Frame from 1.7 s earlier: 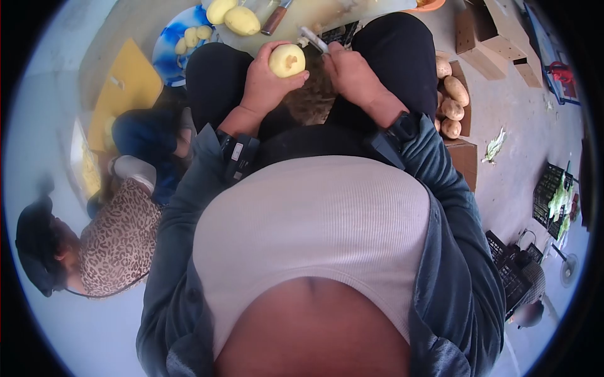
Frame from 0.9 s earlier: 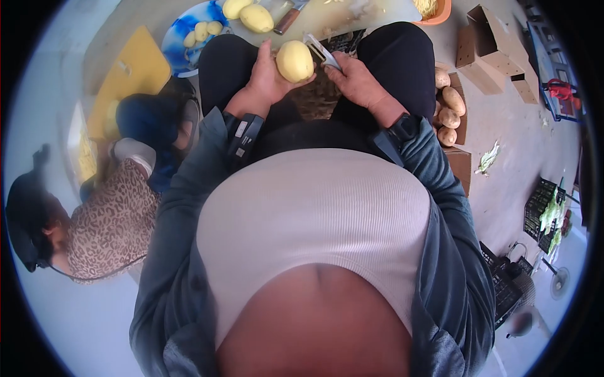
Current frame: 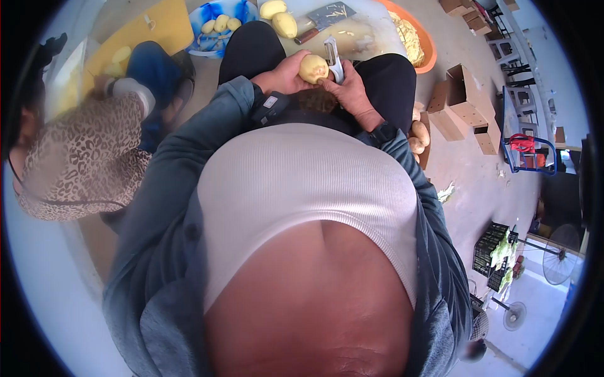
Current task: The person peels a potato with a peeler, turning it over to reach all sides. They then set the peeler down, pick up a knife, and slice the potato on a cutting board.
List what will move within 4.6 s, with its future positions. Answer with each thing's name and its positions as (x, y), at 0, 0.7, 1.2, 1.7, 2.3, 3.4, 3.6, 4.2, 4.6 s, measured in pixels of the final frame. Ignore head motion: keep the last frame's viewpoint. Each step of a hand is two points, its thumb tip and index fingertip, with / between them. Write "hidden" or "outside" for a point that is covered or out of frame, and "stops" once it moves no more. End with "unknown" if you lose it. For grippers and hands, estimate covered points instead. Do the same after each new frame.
peeled yellow potato: (313, 69) (328, 61) (322, 62) (317, 62) (323, 65) (324, 67) (325, 66) (327, 71) (321, 68)
white vegetable peeler: (334, 61) (351, 51) (341, 52) (330, 61) (346, 58) (349, 63) (349, 63) (346, 72) (349, 61)
left hand: (309, 49)/(324, 61) (327, 56)/(338, 55) (332, 74)/(329, 55) (326, 76)/(321, 53) (333, 78)/(326, 56) (331, 65)/(328, 55) (328, 57)/(330, 55) (334, 72)/(333, 64) (314, 48)/(328, 60)
right hand: (320, 82)/(333, 66) (342, 60)/(344, 57) (337, 66)/(338, 64) (337, 74)/(343, 74) (348, 70)/(351, 72) (349, 75)/(347, 79) (350, 74)/(347, 78) (345, 80)/(350, 83) (347, 73)/(345, 78)

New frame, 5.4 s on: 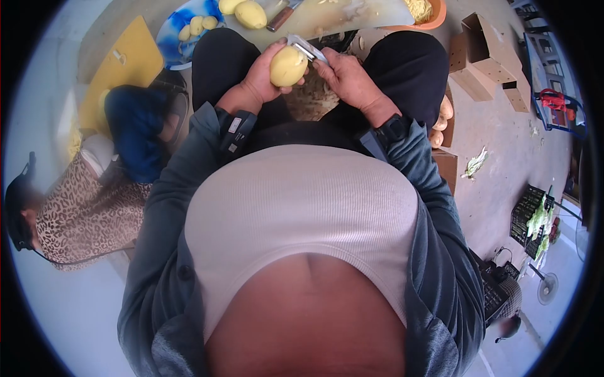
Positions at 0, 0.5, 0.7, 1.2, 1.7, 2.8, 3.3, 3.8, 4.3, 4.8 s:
peeled yellow potato: (288, 66) (290, 65) (294, 66) (288, 56) (293, 61) (290, 57) (284, 53) (298, 63) (293, 56) (196, 33)
white vegetable peeler: (309, 50) (322, 39) (320, 41) (318, 40) (305, 46) (302, 56) (293, 75) (333, 52) (320, 51) (354, 16)
left hand: (279, 39)/(304, 54) (281, 40)/(304, 53) (287, 42)/(308, 55) (271, 37)/(298, 45) (281, 40)/(306, 49) (277, 38)/(299, 46) (268, 38)/(291, 43) (287, 48)/(301, 48) (295, 49)/(293, 36) (176, 28)/(196, 20)
right hand: (316, 66)/(323, 65) (313, 60)/(318, 59) (311, 60)/(316, 56) (319, 56)/(324, 54) (314, 62)/(321, 60) (310, 71)/(315, 69) (303, 86)/(306, 85) (331, 70)/(330, 69) (317, 64)/(310, 60) (355, 29)/(347, 30)

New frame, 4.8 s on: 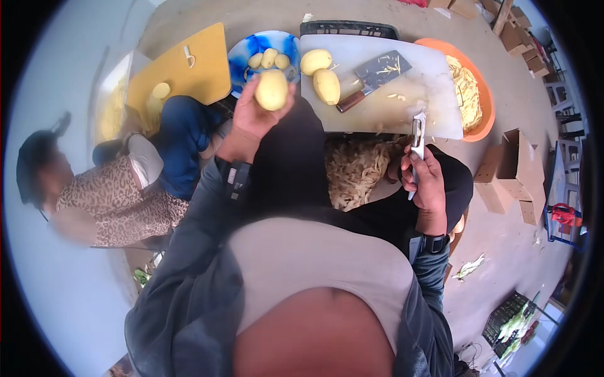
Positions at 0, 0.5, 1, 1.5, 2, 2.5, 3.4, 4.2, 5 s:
peeled yellow potato: (272, 90) (261, 96) (314, 36) (331, 41) (320, 39) stops
white vegetable peeler: (418, 139) (402, 145) (411, 139) (409, 141) (406, 141) (420, 149) (408, 259) (439, 254) (458, 214)
left hand: (255, 76)/(276, 74) (256, 84)/(259, 85) (325, 43)/(318, 29) (334, 49)/(338, 34) (323, 46)/(312, 28) (312, 47)/(314, 38) (338, 141)/(345, 130) (340, 146)/(347, 133) (344, 154)/(351, 143)
right hand: (414, 154)/(407, 151) (400, 162)/(394, 159) (408, 155)/(405, 154) (408, 157)/(408, 152) (407, 161)/(408, 158) (417, 171)/(410, 171) (405, 264)/(402, 261) (433, 263)/(430, 257) (452, 219)/(462, 220)

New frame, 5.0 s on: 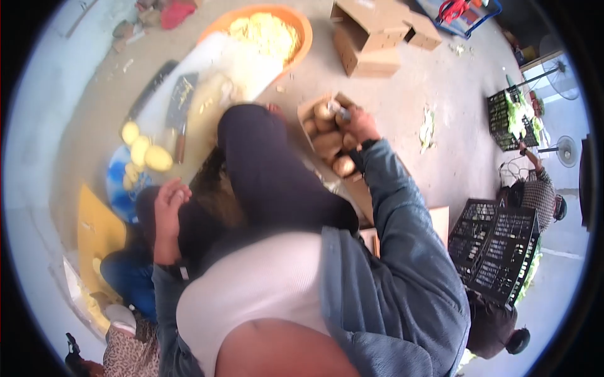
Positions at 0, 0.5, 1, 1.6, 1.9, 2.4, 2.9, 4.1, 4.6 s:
white vegetable peeler: (341, 112) (381, 102) (184, 194) (198, 177) (197, 181) (197, 190) (195, 204) (194, 177) (192, 201)
long brown potato: (344, 117) (358, 115) (191, 215) (193, 201) (197, 204) (198, 205) (196, 202) (193, 199) (192, 198)
left hand: (180, 192)/(180, 180) (179, 193)/(179, 181) (170, 211)/(192, 186) (171, 195)/(196, 187) (176, 195)/(201, 187) (180, 194)/(203, 188) (179, 191)/(197, 184) (174, 191)/(196, 182) (174, 190)/(190, 182)
right hand: (340, 122)/(350, 112) (362, 113)/(362, 111) (191, 212)/(188, 201) (211, 183)/(217, 186) (209, 187)/(216, 185) (210, 194)/(217, 190) (208, 208)/(213, 202) (207, 184)/(213, 179) (206, 205)/(211, 197)

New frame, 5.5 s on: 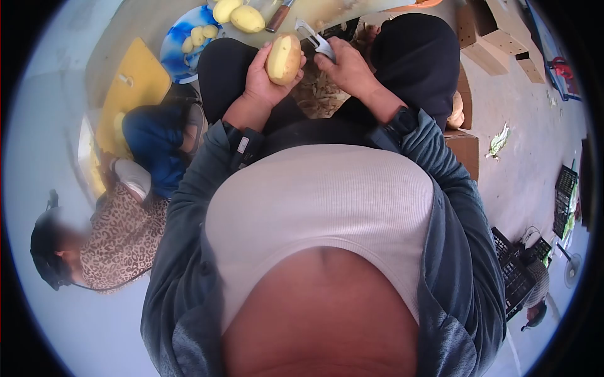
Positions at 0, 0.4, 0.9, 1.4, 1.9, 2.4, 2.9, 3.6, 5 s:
white vegetable peeler: (316, 41) (307, 39) (298, 55) (287, 78) (317, 40) (308, 37) (298, 54) (308, 47) (303, 51)
long brown potato: (284, 59) (289, 62) (286, 65) (280, 60) (295, 63) (290, 61) (290, 69) (286, 60) (295, 68)
left hand: (267, 44)/(291, 42) (275, 45)/(305, 48) (272, 47)/(295, 46) (268, 49)/(288, 47) (285, 46)/(298, 46) (275, 43)/(299, 45) (278, 49)/(300, 51) (274, 45)/(291, 45) (283, 48)/(303, 52)
right hand: (316, 60)/(328, 51) (318, 51)/(327, 51) (309, 66)/(319, 65) (302, 84)/(303, 76) (300, 64)/(317, 53) (319, 49)/(326, 48) (313, 62)/(322, 63) (306, 68)/(311, 65) (313, 61)/(321, 61)

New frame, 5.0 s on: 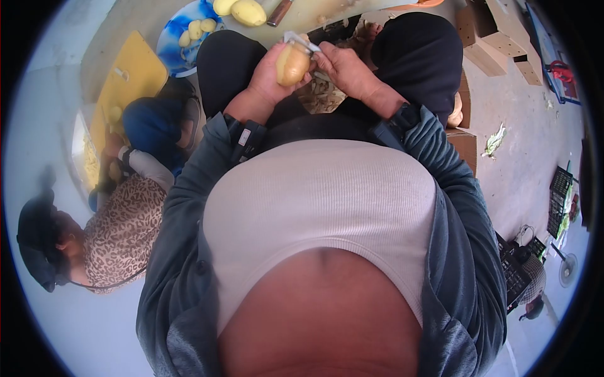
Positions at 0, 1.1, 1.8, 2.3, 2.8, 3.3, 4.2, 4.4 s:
white vegetable peeler: (304, 43) (318, 37) (303, 44) (295, 74) (322, 37) (319, 33) (293, 66) (289, 77)
long brown potato: (293, 62) (296, 56) (292, 57) (284, 49) (299, 55) (289, 54) (289, 61) (285, 58)
left hand: (281, 41)/(303, 45) (289, 41)/(302, 40) (277, 40)/(298, 40) (269, 37)/(293, 36) (290, 43)/(301, 35) (273, 38)/(298, 38) (275, 45)/(295, 47) (270, 44)/(292, 43)
right hand: (315, 55)/(323, 55) (302, 65)/(324, 48) (316, 57)/(323, 56) (310, 80)/(311, 76) (311, 61)/(324, 51) (327, 48)/(335, 43) (311, 72)/(316, 70) (304, 86)/(309, 81)

